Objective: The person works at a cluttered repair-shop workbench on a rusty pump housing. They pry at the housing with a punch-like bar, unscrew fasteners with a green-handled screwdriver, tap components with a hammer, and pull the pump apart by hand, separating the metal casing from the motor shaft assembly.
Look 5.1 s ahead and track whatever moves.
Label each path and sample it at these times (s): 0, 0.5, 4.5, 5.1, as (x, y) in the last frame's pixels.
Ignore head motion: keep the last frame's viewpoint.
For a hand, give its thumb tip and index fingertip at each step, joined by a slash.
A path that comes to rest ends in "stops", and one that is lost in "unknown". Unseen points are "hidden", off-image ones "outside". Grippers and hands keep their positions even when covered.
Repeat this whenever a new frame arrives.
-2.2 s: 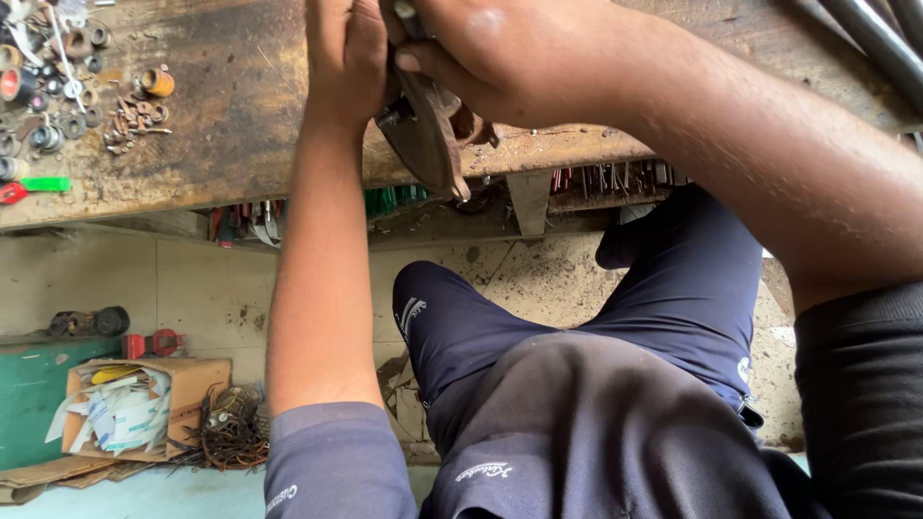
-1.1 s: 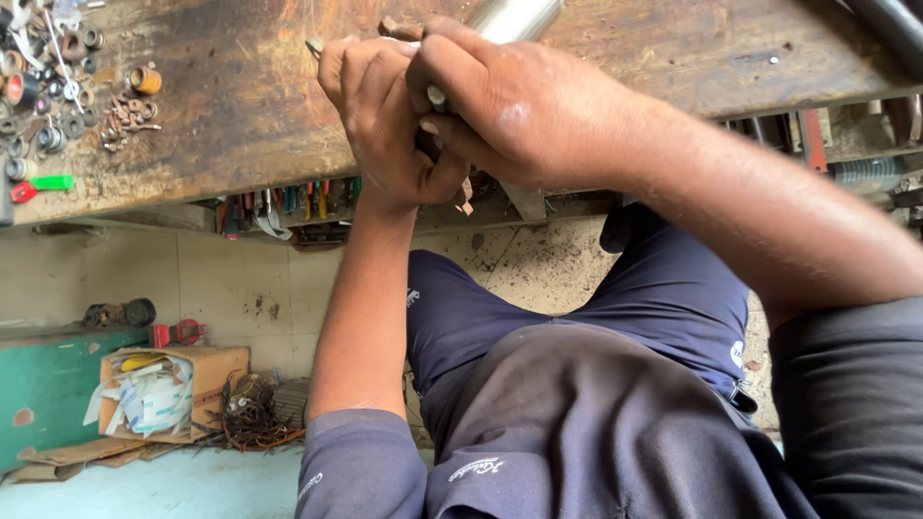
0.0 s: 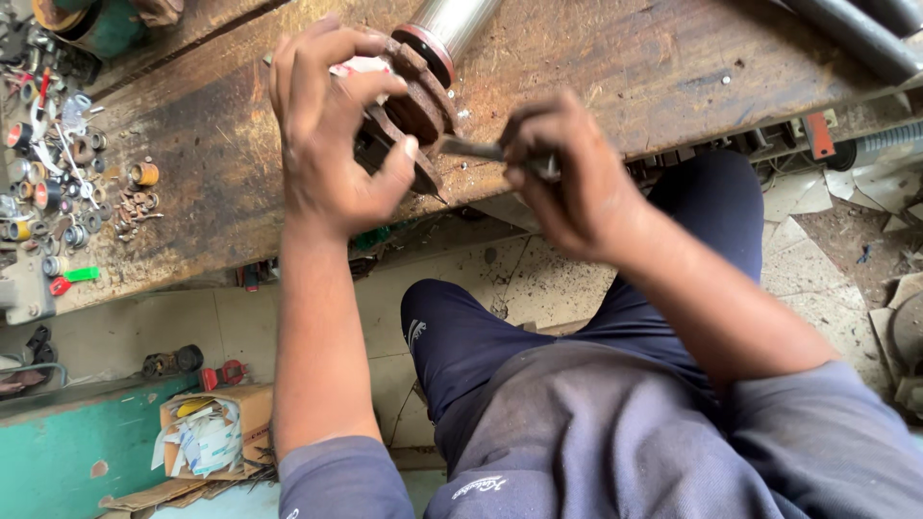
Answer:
steel punch bar: (493, 154) (378, 104) (379, 92) (374, 94)
metal-handled hammer: hidden hidden (375, 33) (397, 29)
left hand: (407, 140)/(394, 93) (398, 121)/(377, 92) (407, 121)/(376, 115) (408, 114)/(394, 103)
right hand: (504, 163)/(511, 137) (408, 126)/(371, 56) (477, 84)/(463, 9) (500, 82)/(490, 4)

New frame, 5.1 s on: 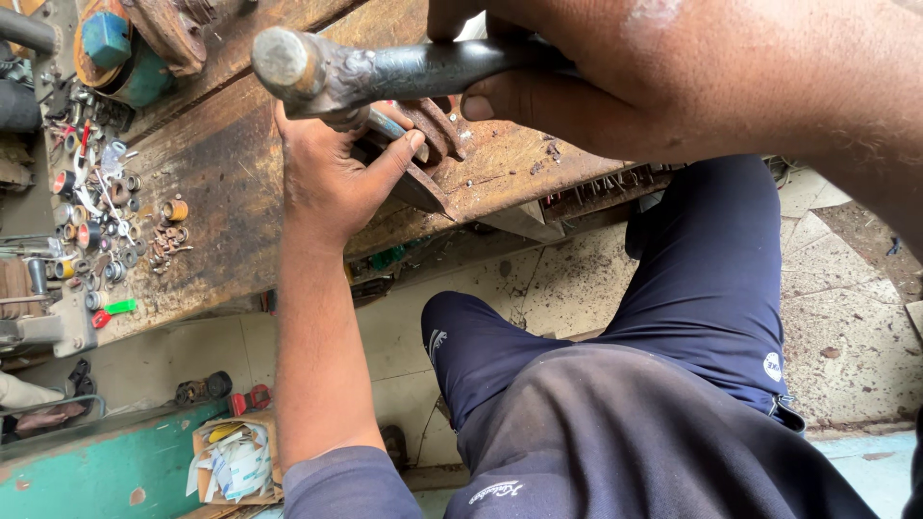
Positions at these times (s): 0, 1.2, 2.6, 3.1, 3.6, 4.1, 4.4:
steel punch bar: (387, 125) (386, 126) (392, 133) (383, 138) (381, 144) hidden hidden
metal-handled hammer: (404, 72) (399, 74) (396, 83) (435, 76) (439, 90) (440, 101) (442, 104)
left hand: (419, 142)/(405, 132) (414, 143)/(403, 135) (422, 146)/(403, 130) (417, 151)/(398, 137) (410, 147)/(395, 118) (405, 147)/(394, 113) (404, 145)/(389, 113)
right hand: (501, 112)/(488, 43) (506, 114)/(497, 62) (480, 118)/(435, 60) (515, 108)/(479, 47) (517, 116)/(472, 54) (520, 133)/(471, 62) (524, 134)/(476, 65)

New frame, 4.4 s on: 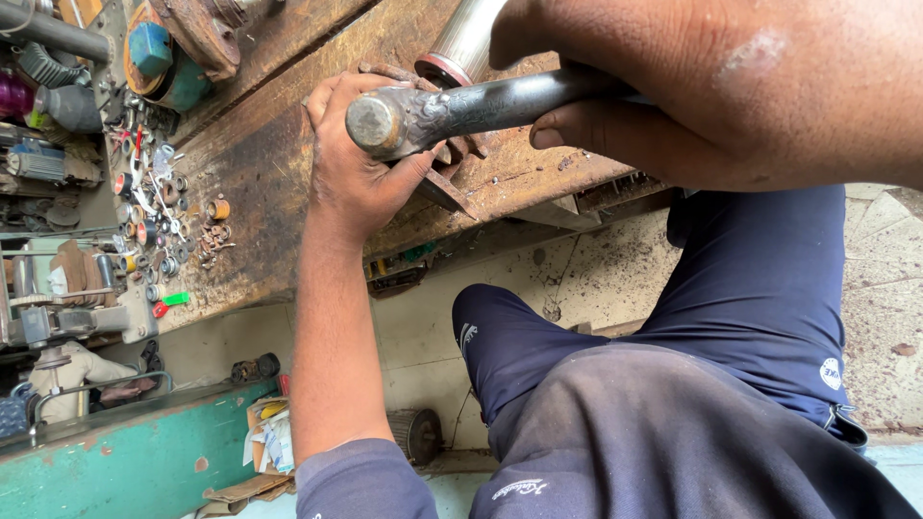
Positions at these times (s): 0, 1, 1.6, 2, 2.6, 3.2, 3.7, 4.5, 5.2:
metal-handled hammer: (473, 110) (467, 98) (457, 44) (412, 90) (418, 112) (449, 87) (484, 120) (454, 120) (462, 134)
rusty pump housing with rotor shaft: (444, 130) (440, 122) (438, 116) (441, 117) (440, 120) (443, 119) (436, 119) (428, 117) (427, 112)
left hand: (435, 145)/(419, 113) (447, 141)/(426, 97) (454, 146)/(438, 114) (451, 145)/(440, 114) (447, 141)/(425, 86) (447, 142)/(425, 109) (440, 152)/(413, 83) (443, 161)/(413, 81) (441, 158)/(431, 126)
right hand: (564, 138)/(510, 64) (559, 126)/(505, 50) (536, 89)/(498, 24) (518, 121)/(490, 64) (492, 134)/(484, 80) (551, 128)/(507, 45) (573, 154)/(528, 51) (563, 149)/(501, 58) (565, 160)/(515, 80)

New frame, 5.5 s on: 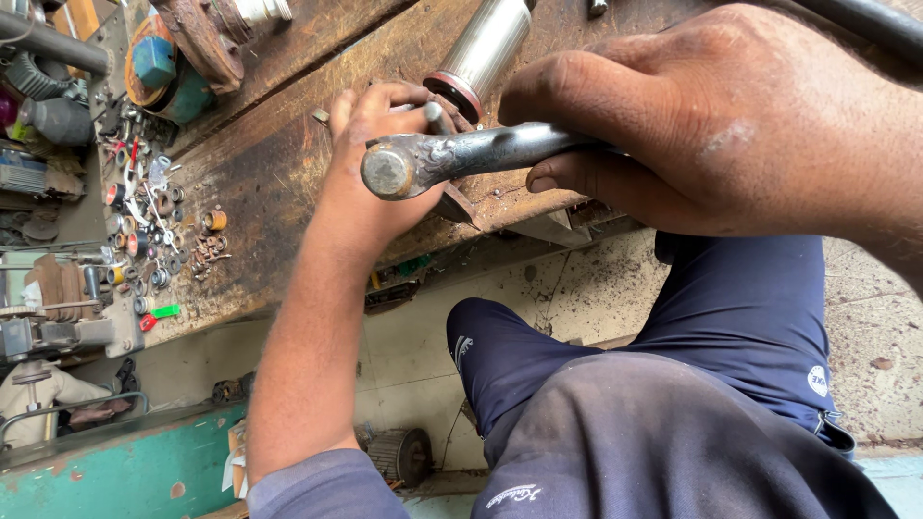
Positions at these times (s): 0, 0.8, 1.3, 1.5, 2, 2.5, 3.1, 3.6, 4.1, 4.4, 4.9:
steel punch bar: (438, 120) hidden hidden hidden hidden hidden hidden hidden hidden (459, 160) (460, 171)
metal-handled hammer: (480, 151) (527, 115) (535, 115) (534, 120) (526, 129) (503, 135) (494, 143) (507, 124) (517, 143) (574, 125) (614, 155)
left hand: (456, 170)/(452, 139) (458, 167)/(445, 126) (461, 168)/(452, 126) (459, 174)/(451, 126) (457, 174)/(450, 128) (444, 169)/(444, 135) (444, 176)/(442, 136) (465, 168)/(451, 137) (452, 169)/(443, 133) (474, 172)/(460, 154) (478, 186)/(452, 160)
right hand: (579, 173)/(534, 96) (612, 157)/(589, 64) (615, 160)/(599, 69) (615, 163)/(597, 73) (608, 171)/(584, 83) (585, 173)/(559, 88) (578, 185)/(551, 101) (579, 173)/(564, 106) (568, 180)/(570, 114) (618, 170)/(645, 101) (635, 205)/(678, 138)

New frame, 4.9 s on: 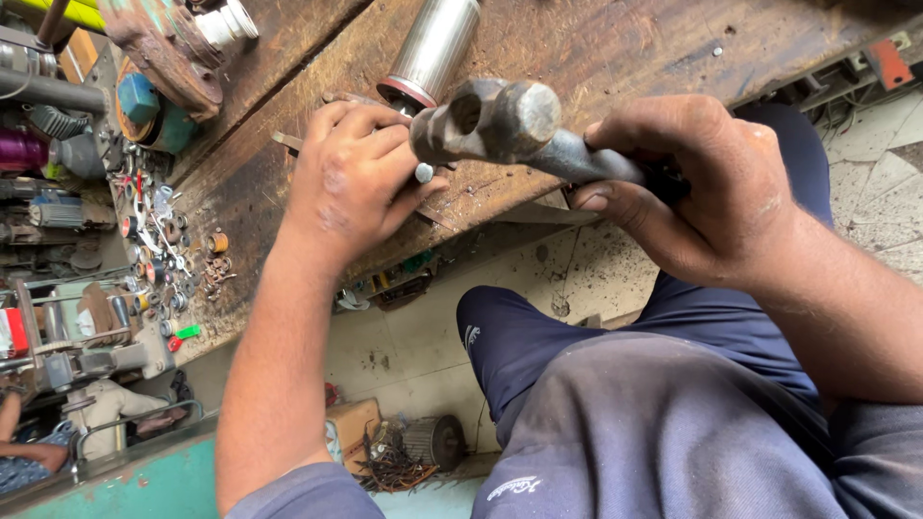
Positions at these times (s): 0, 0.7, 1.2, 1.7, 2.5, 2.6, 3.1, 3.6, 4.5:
steel punch bar: (423, 173) (423, 160) (423, 150) (411, 178) (401, 168) (399, 167) (393, 162) (416, 170) (407, 170)
metal-handled hammer: (555, 147) (550, 205) (534, 203) (535, 210) (468, 206) (482, 207) (491, 207) (521, 207) (546, 195)
rusty pump housing with rotor shaft: (397, 133) (391, 149) (389, 152) (388, 156) (386, 148) (385, 147) (384, 151) (387, 149) (392, 148)
left hand: (443, 186)/(413, 163) (452, 189)/(440, 157) (439, 182)/(424, 157) (431, 196)/(415, 175) (430, 191)/(415, 167) (428, 190)/(418, 165) (418, 188)/(415, 158) (428, 190)/(422, 162) (435, 191)/(418, 168)
right hand: (585, 195)/(615, 123) (577, 250)/(593, 200) (570, 250)/(580, 201) (570, 259)/(586, 210) (517, 251)/(518, 204) (516, 252)/(516, 207) (533, 254)/(536, 202) (555, 257)/(564, 206) (573, 238)/(597, 200)

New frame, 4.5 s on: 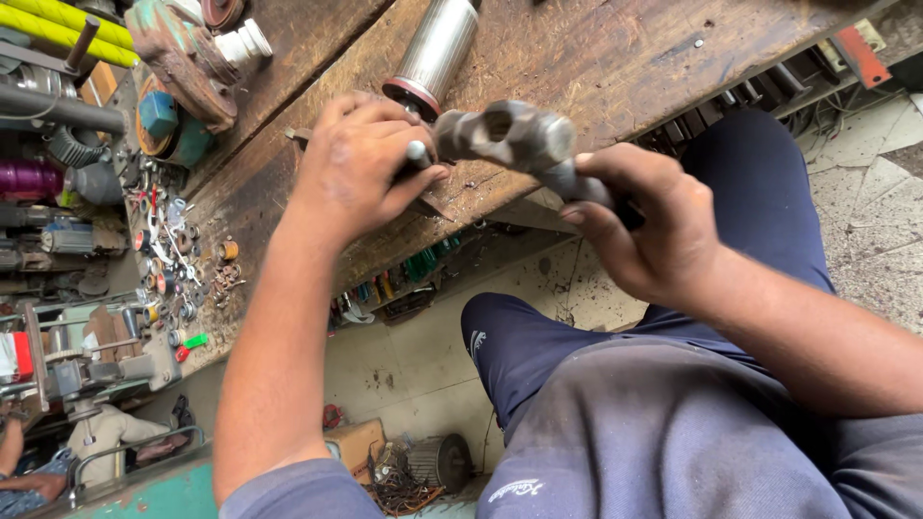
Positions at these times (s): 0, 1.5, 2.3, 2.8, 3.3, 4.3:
steel punch bar: (415, 154) (432, 156) (421, 149) (432, 154) (439, 151) (445, 148)
metal-handled hammer: (551, 161) (579, 157) (578, 161) (568, 163) (541, 162) (548, 148)
right hand: (578, 206)/(600, 161) (599, 209)/(628, 156) (595, 212)/(625, 160) (586, 210)/(611, 158) (574, 204)/(582, 151) (567, 202)/(578, 153)

